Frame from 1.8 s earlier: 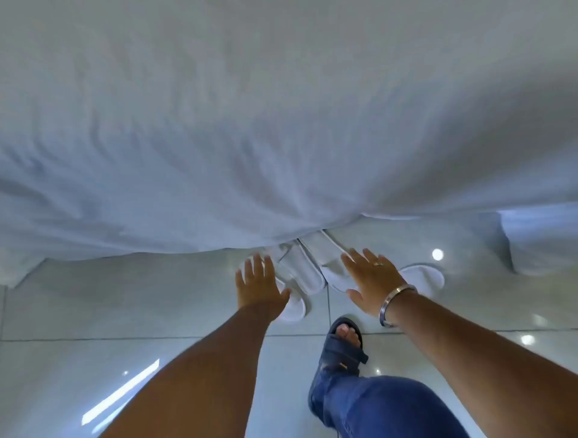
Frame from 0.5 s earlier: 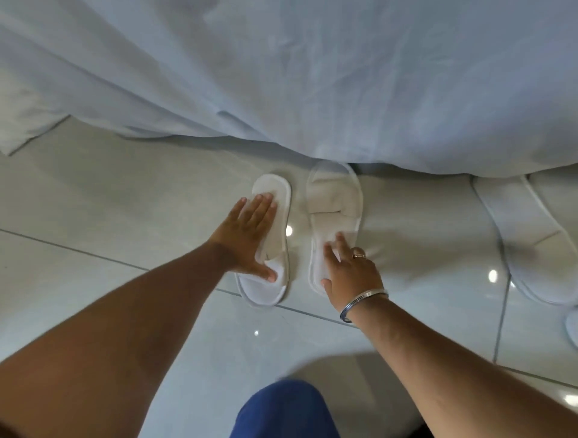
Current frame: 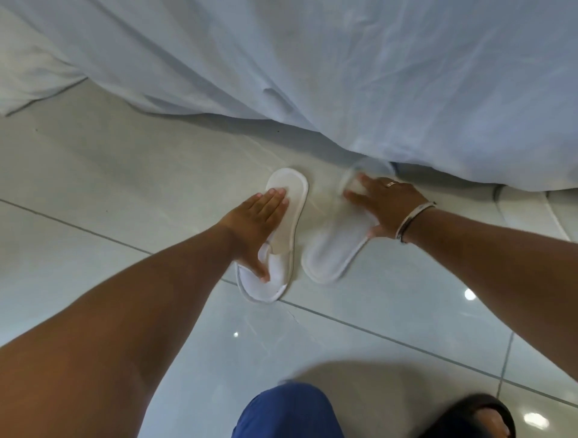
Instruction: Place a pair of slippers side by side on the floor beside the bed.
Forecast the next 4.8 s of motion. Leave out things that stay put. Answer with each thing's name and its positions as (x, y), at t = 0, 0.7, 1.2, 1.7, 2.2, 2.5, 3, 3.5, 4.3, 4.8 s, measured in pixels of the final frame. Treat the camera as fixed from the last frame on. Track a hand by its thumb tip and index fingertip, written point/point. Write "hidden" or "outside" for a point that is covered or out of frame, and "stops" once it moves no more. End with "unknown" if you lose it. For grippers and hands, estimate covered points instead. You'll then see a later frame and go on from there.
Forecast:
white slipper: (275, 235) (274, 233) (272, 225) (253, 209) (275, 220) (273, 227) (270, 224) stops
white slipper: (348, 223) (363, 223) (353, 221) (320, 236) (328, 220) (338, 221) (315, 231) (313, 235) (315, 237) (314, 241)
left hand: (269, 278)/(283, 195) (277, 274)/(282, 192) (265, 271)/(273, 198) (241, 237)/(246, 206) (320, 255)/(324, 214) (285, 269)/(278, 207) (273, 266)/(274, 202) (273, 271)/(272, 203) (267, 276)/(269, 209) (263, 279)/(265, 212)
right hand: (371, 235)/(346, 193) (360, 253)/(367, 244) (342, 257)/(352, 215) (319, 277)/(317, 230) (371, 233)/(380, 203) (322, 255)/(337, 213) (301, 276)/(314, 224) (304, 283)/(316, 224) (319, 292)/(322, 240) (317, 296)/(319, 232)

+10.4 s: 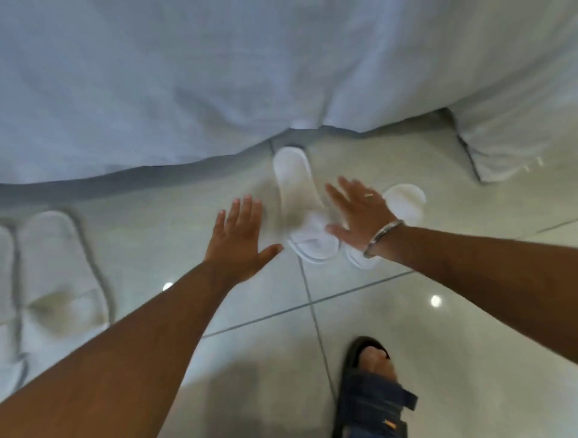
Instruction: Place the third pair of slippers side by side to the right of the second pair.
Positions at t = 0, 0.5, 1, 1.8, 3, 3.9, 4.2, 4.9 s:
white slipper: (5, 312) (5, 312) (5, 312) (5, 312) (5, 312) (5, 312) (4, 304) outside
white slipper: (303, 205) (296, 208) (304, 217) (348, 218) (377, 214) hidden hidden hidden
white slipper: (390, 221) (384, 221) (377, 195) (391, 207) (418, 205) hidden hidden hidden
left hand: (280, 242)/(256, 198) (321, 245)/(310, 201) (328, 253)/(317, 204) (372, 256)/(362, 209) (400, 254)/(390, 207) outside outside outside
right hand: (329, 224)/(332, 181) (373, 240)/(384, 208) (390, 234)/(385, 203) (411, 255)/(402, 212) (436, 247)/(427, 209) (75, 347)/(35, 300) (81, 352)/(49, 299) (68, 351)/(40, 296)

